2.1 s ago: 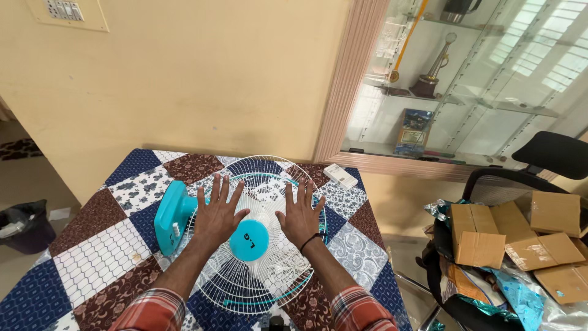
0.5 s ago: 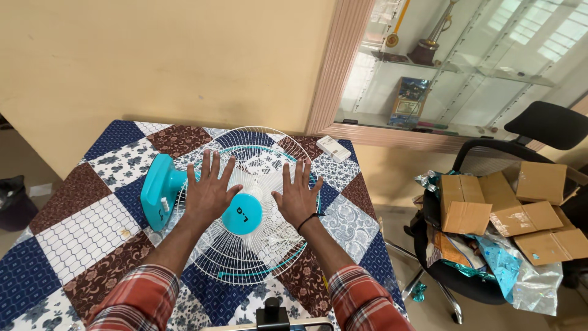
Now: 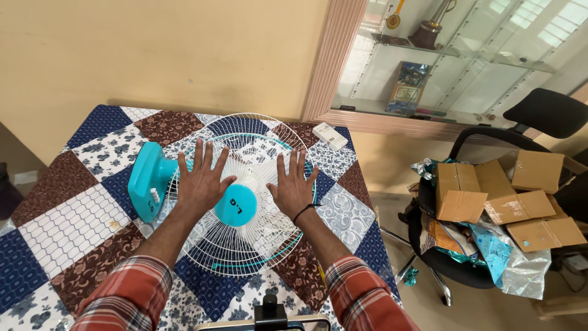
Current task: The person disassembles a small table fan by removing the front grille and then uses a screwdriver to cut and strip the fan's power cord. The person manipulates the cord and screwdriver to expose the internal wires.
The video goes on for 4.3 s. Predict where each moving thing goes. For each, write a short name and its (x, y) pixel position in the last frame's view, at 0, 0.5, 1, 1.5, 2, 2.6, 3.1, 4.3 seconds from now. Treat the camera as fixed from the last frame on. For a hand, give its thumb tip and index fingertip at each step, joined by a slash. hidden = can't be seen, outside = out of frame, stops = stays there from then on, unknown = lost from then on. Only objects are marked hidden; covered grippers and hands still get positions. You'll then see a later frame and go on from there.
left hand: (235, 177)/(226, 148) (236, 170)/(226, 140) (236, 165)/(217, 142) (232, 176)/(215, 147) (222, 183)/(209, 155) (219, 184)/(205, 155) (219, 184)/(203, 155) (262, 190)/(258, 170)
right hand: (269, 186)/(282, 155) (271, 185)/(285, 156) (274, 188)/(287, 160) (277, 185)/(294, 159) (276, 185)/(293, 160) (276, 186)/(292, 161) (275, 187)/(293, 163) (319, 228)/(326, 212)

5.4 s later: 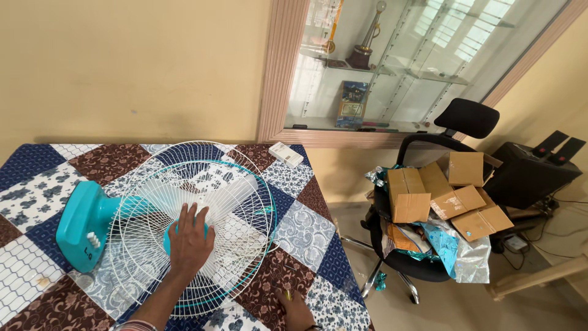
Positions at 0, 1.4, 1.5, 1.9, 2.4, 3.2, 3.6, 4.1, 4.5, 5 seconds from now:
white wire front fan grille with teal hub: (188, 236) (183, 235) (184, 237) (179, 238) (184, 241) (190, 237) (187, 237) (183, 219) (197, 214) (222, 212)
small yellow screwdriver: (288, 296) (258, 223) (255, 221) (252, 224) (241, 220) (241, 221) (250, 217) (273, 220) (305, 214) (308, 235)
left hand: (211, 227)/(205, 208) (168, 231)/(155, 212) (165, 234)/(148, 215) (135, 247)/(112, 241) (132, 242)/(112, 232) (143, 250)/(104, 262) (124, 244)/(100, 250) (114, 221)/(81, 222) (120, 234)/(98, 231) (164, 285)/(142, 294)
right hand: (291, 311)/(277, 292) (254, 218)/(260, 220) (247, 221)/(256, 216) (252, 213)/(250, 218) (241, 216)/(247, 207) (249, 220)/(268, 212) (259, 218)/(268, 218) (282, 207)/(271, 212) (299, 194)/(293, 208) (305, 223)/(297, 237)

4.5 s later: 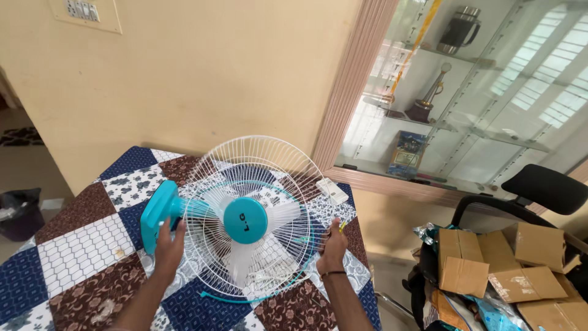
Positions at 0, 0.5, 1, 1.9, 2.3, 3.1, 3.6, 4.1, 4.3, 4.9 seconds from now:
white wire front fan grille with teal hub: (245, 220) (265, 225) (252, 221) (252, 207) (270, 185) (312, 177) (316, 185) (301, 190) (290, 197) (250, 208)
teal and white table fan body: (202, 212) (202, 212) (202, 212) (203, 209) (213, 199) (221, 193) (224, 191) (220, 195) stops
small yellow screwdriver: (339, 230) (340, 260) (322, 249) (319, 236) (333, 230) (354, 243) (358, 254) (350, 253) (349, 253) (335, 233)
left hand: (184, 224)/(169, 219) (205, 280)/(185, 284) (198, 276)/(179, 282) (203, 262)/(200, 261) (209, 229)/(203, 225) (229, 217)/(209, 215) (236, 205)/(214, 190) (230, 214)/(224, 207) (221, 221)/(221, 216) (196, 242)/(196, 242)
right hand: (338, 221)/(330, 233) (341, 253)/(331, 264) (323, 248)/(309, 247) (320, 230)/(308, 230) (333, 225)/(318, 232) (359, 237)/(344, 235) (361, 247)/(345, 248) (353, 247)/(337, 248) (351, 248)/(337, 255) (334, 225)/(324, 237)

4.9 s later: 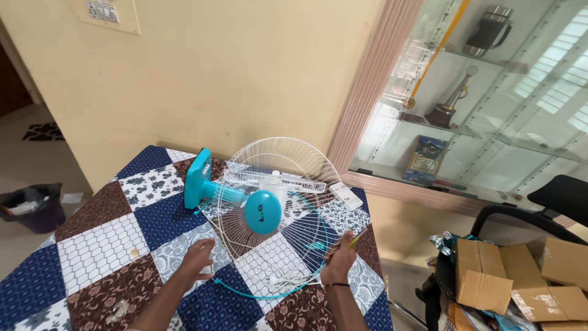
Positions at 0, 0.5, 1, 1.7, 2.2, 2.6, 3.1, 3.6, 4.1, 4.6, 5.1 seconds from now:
white wire front fan grille with teal hub: (266, 211) (237, 239) (246, 258) (214, 259) (209, 260) (209, 263) (210, 269) (218, 272) stops
teal plastic grille rim band: (327, 241) (327, 241) (327, 241) (327, 241) (327, 241) (341, 239) (359, 245) (348, 245) (339, 240) (334, 244) (328, 245)
small yellow screwdriver: (353, 241) (304, 240) (264, 267) (306, 282) (261, 320) (288, 300) (326, 290) (307, 287) (292, 275) (284, 267) (260, 250)
left hand: (213, 242)/(212, 242) (187, 236)/(211, 243) (179, 247)/(180, 267) (165, 285)/(167, 283) (158, 297)/(159, 293) (160, 301)/(162, 299) (168, 314)/(144, 305) (189, 328)/(171, 328) (215, 264)/(212, 256) (235, 235)/(234, 229) (231, 234)/(229, 234)
right hand: (352, 233)/(341, 244) (292, 233)/(295, 245) (253, 266)/(272, 271) (300, 277)/(301, 281) (263, 325)/(258, 318) (294, 302)/(293, 300) (327, 295)/(335, 285) (306, 288)/(311, 279) (290, 274)/(294, 269) (282, 268)/(286, 267) (256, 248)/(258, 240)

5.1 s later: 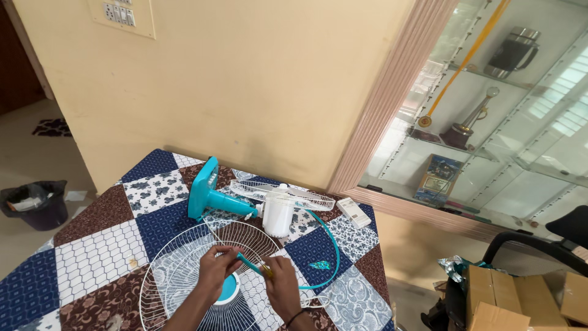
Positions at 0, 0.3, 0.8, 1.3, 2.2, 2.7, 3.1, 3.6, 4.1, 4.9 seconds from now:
small yellow screwdriver: (265, 270) (257, 265) (258, 263) (258, 252) (240, 252) (239, 252) (238, 254) (239, 253) (242, 255) (245, 247)
left hand: (235, 250)/(232, 249) (234, 245)/(238, 249) (241, 245)/(242, 253) (239, 243)/(244, 240) (223, 234)/(233, 235) (224, 234)/(234, 234) (224, 236)/(234, 235) (225, 235)/(235, 233) (227, 237)/(238, 236) (228, 232)/(236, 234)
right hand: (261, 268)/(263, 259) (251, 265)/(251, 269) (258, 263)/(257, 262) (252, 249)/(258, 257) (245, 254)/(244, 256) (243, 253)/(238, 261) (243, 255)/(238, 265) (244, 255)/(236, 262) (247, 255)/(240, 263) (250, 257)/(246, 245)

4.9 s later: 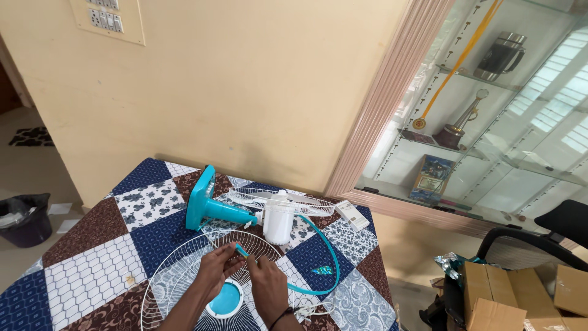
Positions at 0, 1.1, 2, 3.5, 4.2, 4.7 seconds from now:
teal plastic grille rim band: (337, 277) (337, 290) (338, 292) (344, 292) (351, 293) (353, 293)
small yellow screwdriver: (252, 261) (248, 270) (264, 289) (263, 269) (268, 269) (278, 288)
left hand: (232, 245)/(239, 247) (233, 256)/(242, 257) (240, 267)/(245, 272) (244, 248)/(255, 249) (251, 248)/(260, 248) (250, 259)/(262, 254)
right hand: (257, 271)/(252, 259) (253, 272)/(251, 273) (256, 290)/(255, 282) (268, 271)/(268, 272) (276, 279)/(273, 267) (273, 289)/(275, 281)

